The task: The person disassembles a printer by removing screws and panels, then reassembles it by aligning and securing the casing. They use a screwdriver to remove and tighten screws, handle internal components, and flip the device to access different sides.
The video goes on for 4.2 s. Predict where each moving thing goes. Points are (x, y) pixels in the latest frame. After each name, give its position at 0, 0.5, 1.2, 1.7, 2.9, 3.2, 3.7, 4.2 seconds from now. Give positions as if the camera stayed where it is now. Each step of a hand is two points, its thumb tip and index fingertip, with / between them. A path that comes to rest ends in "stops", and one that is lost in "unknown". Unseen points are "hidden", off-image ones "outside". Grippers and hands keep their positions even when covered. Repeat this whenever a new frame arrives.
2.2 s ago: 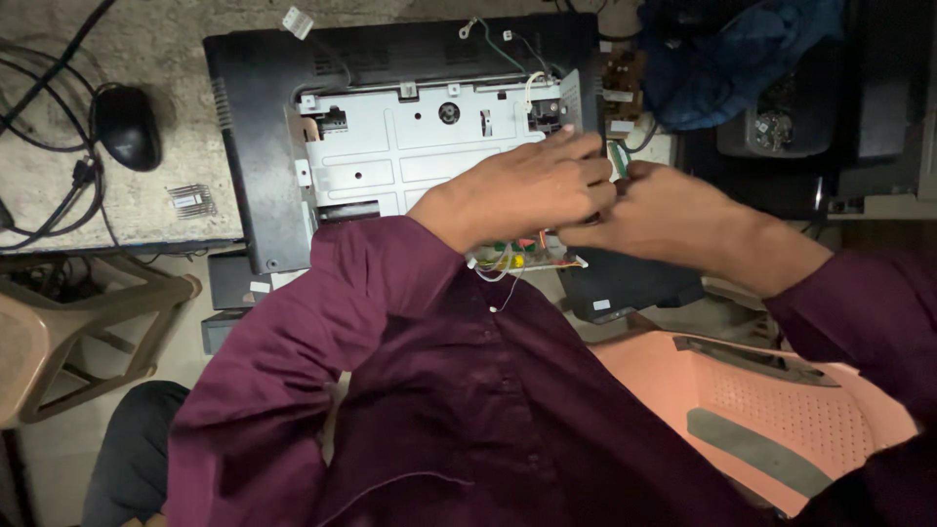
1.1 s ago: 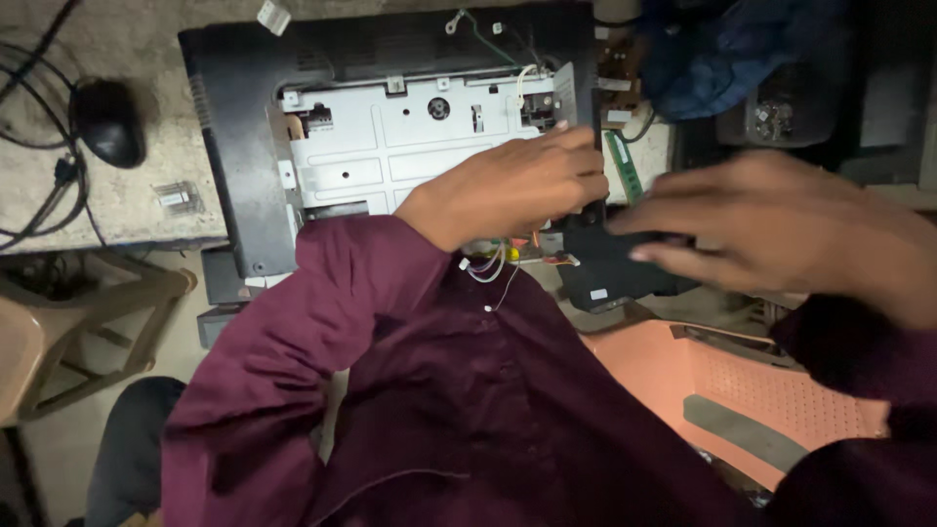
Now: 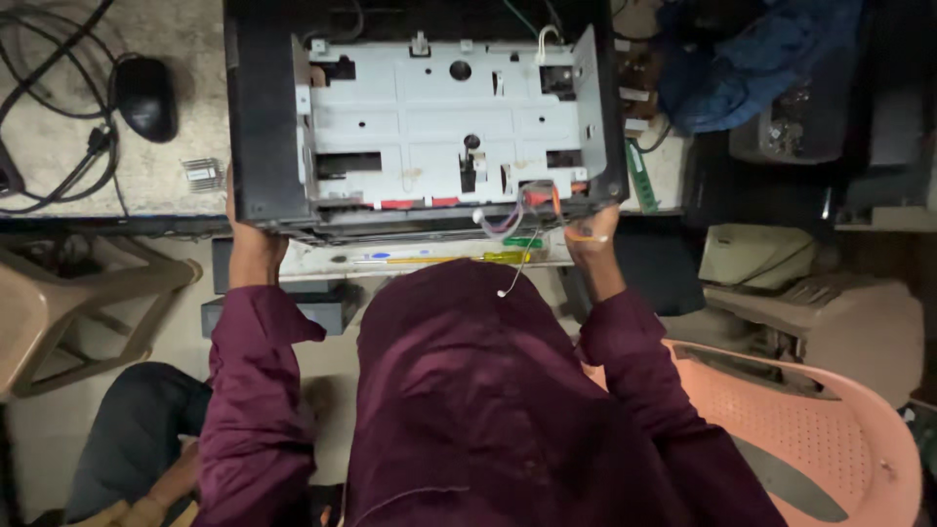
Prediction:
black printer with exposed metal plate: (427, 117) (407, 125) (419, 121) (428, 153) (454, 269) (466, 255) (457, 242) (446, 231)
left hand: (234, 162)/(260, 150) (178, 98)/(218, 80) (201, 143)/(205, 92) (223, 223)/(263, 209) (250, 393)/(266, 371) (260, 395)/(272, 374) (264, 392)/(269, 375) (273, 324)/(283, 320)
right hand: (606, 181)/(588, 175) (612, 107)/(584, 85) (610, 168)/(606, 137) (620, 230)/(608, 201) (571, 78)/(560, 77) (473, 59)/(464, 67) (497, 47)/(467, 112) (625, 88)/(577, 84)

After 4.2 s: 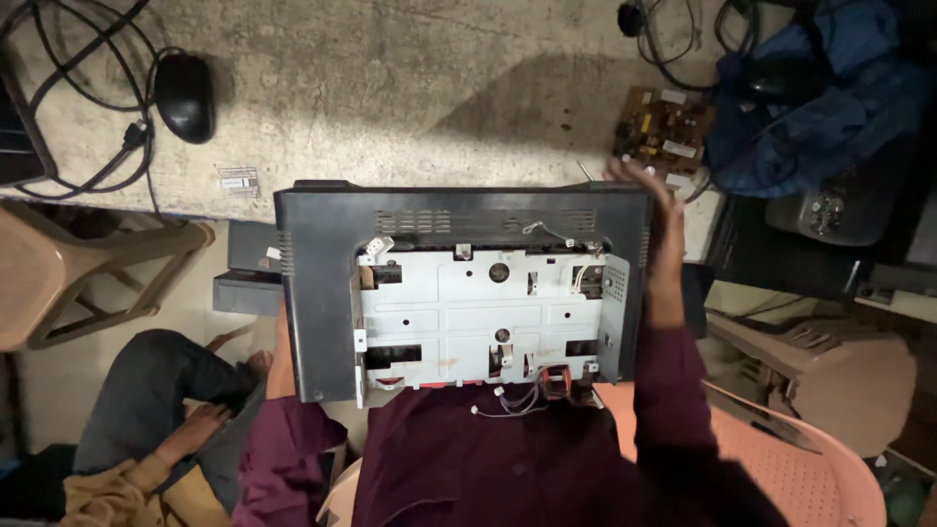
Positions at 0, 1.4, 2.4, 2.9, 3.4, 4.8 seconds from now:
black printer with exposed metal plate: (463, 290) (476, 160) (472, 119) (472, 94) (466, 85) (465, 125)
left hand: (277, 341)/(287, 333) (220, 101)/(259, 30) outside outside (394, 128)/(372, 116) (478, 193)/(454, 194)
right hand: (682, 202)/(630, 172) (691, 135)/(703, 95) (666, 33)/outside outside outside/(665, 10) unknown

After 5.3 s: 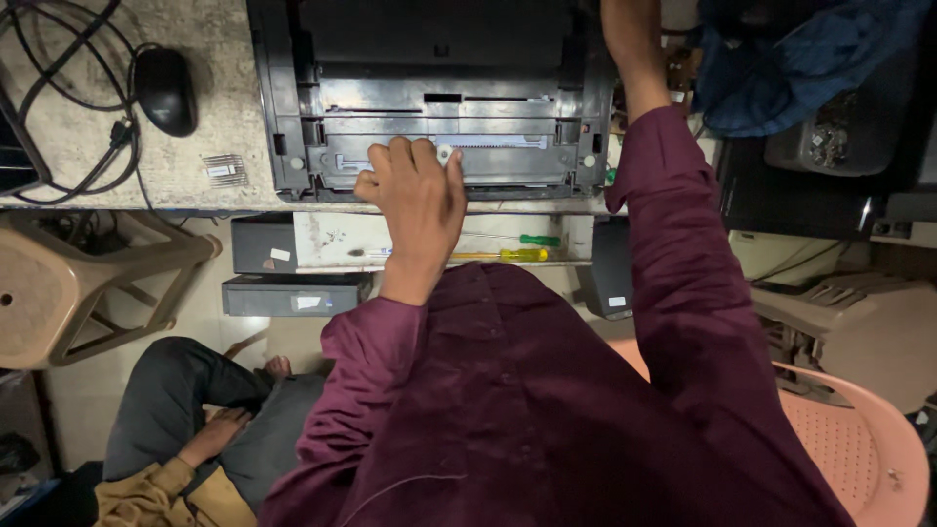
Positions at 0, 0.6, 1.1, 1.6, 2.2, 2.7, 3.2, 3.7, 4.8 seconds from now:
black printer with exposed metal plate: (435, 88) (436, 94) (436, 101) (435, 102) (433, 103) (440, 107) (439, 102) (439, 98) (433, 85)
long green-handled screwdriver: (512, 239) (512, 239) (512, 239) (559, 203) (632, 145) (731, 74) hidden hidden hidden
left hand: (457, 157)/(433, 157) (459, 161)/(430, 160) (458, 162)/(432, 162) (458, 164)/(430, 163) (459, 164)/(433, 164) (463, 166)/(435, 167) (462, 166)/(435, 168) (465, 167)/(438, 167) (485, 210)/(480, 194)

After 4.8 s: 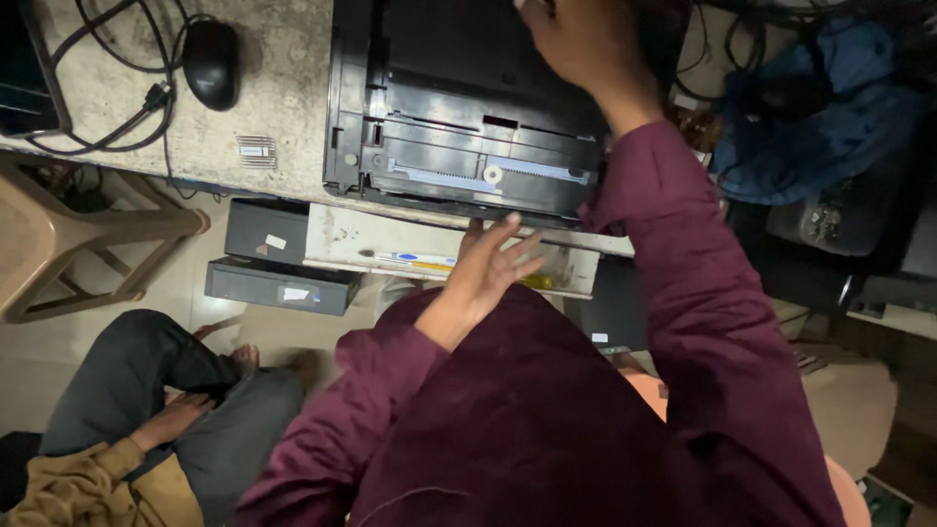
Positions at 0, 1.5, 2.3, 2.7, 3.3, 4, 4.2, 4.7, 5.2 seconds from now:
black printer with exposed metal plate: (483, 105) (486, 100) (497, 102) (497, 101) (487, 106) (485, 108) (491, 110) (487, 117) (492, 139)
long green-handled screwdriver: hidden (480, 131) (506, 98) (515, 84) (523, 65) (521, 71) (512, 92) (475, 229) (476, 272)
left hand: (510, 228)/(503, 214) (491, 210)/(491, 204) (509, 217)/(497, 214) (507, 212)/(497, 203) (499, 203)/(500, 200) (503, 199)/(500, 206) (499, 199)/(514, 218) (482, 219)/(495, 233) (478, 230)/(485, 242)
right hand: (514, 5)/(528, 0) (506, 100)/(536, 55) (520, 78)/(548, 32) (525, 78)/(547, 25) (536, 70)/(547, 48) (540, 80)/(546, 57) (537, 87)/(546, 54) (503, 173)/(511, 143) (509, 238)/(499, 218)

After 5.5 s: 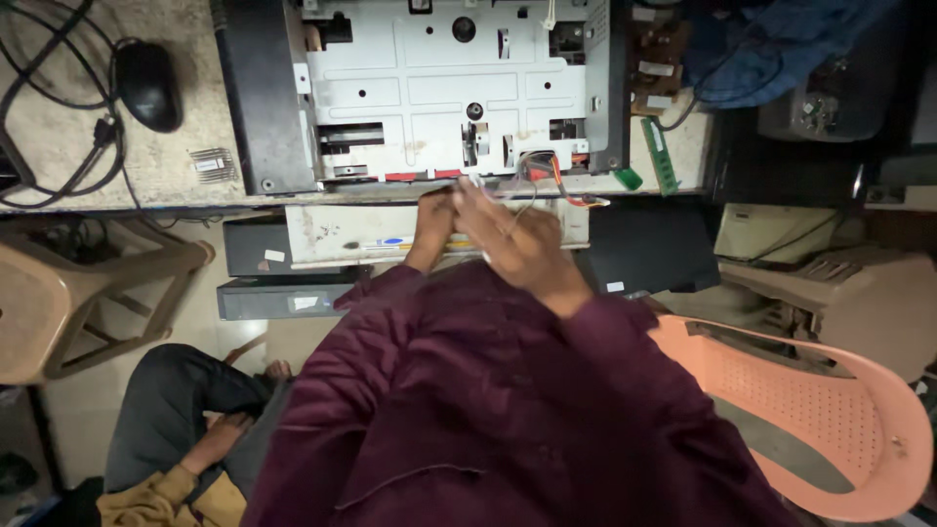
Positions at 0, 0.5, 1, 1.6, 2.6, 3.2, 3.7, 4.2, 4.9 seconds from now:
long green-handled screwdriver: (471, 258) (640, 283) (653, 289) (640, 293) (727, 298) (613, 282) (645, 244) (590, 268) (625, 285)
left hand: (457, 198)/(471, 199) (577, 205)/(581, 199) (544, 207)/(544, 231) (553, 210)/(545, 239) (568, 224)/(569, 217) (552, 231)/(550, 231) (549, 222)/(550, 222) (550, 227)/(546, 231) (542, 220)/(536, 226)
right hand: (469, 220)/(462, 202) (653, 324)/(653, 305) (664, 333)/(662, 303) (651, 340)/(641, 311) (788, 362)/(738, 290) (612, 316)/(622, 271) (660, 287)/(655, 245) (586, 298)/(596, 264) (622, 333)/(632, 292)

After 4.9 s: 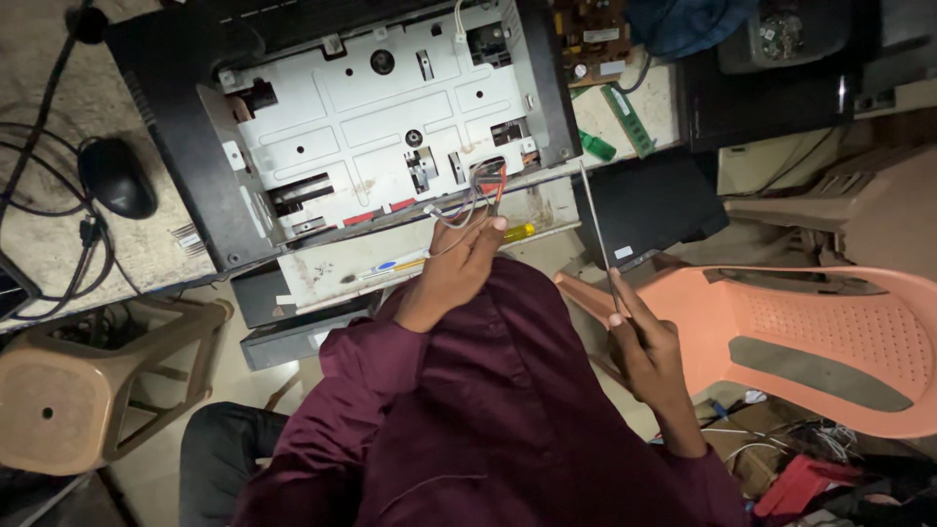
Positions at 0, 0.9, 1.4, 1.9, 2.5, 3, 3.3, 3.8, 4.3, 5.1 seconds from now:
black printer with exposed metal plate: (359, 120) (359, 120) (359, 120) (359, 120) (359, 120) (356, 85) (360, 85) (356, 77) (349, 63) (359, 61)
long green-handled screwdriver: (608, 266) (632, 267) (584, 225) (554, 219) (542, 210) (566, 227) (592, 190) (616, 135) (589, 162) (621, 166)
left hand: (501, 223)/(500, 230) (500, 224)/(498, 233) (505, 230)/(504, 238) (507, 239)/(504, 232) (538, 269)/(512, 258) (550, 165)/(578, 98) (557, 120)/(579, 69) (538, 70)/(573, 15) (545, 88)/(570, 37) (549, 108)/(572, 66)
right hand: (615, 317)/(617, 272) (643, 303)/(632, 258) (581, 244)/(584, 209) (542, 235)/(559, 203) (532, 227)/(541, 199) (570, 280)/(576, 227) (592, 238)/(597, 186) (644, 196)/(623, 134) (595, 217)/(591, 155) (669, 238)/(634, 170)

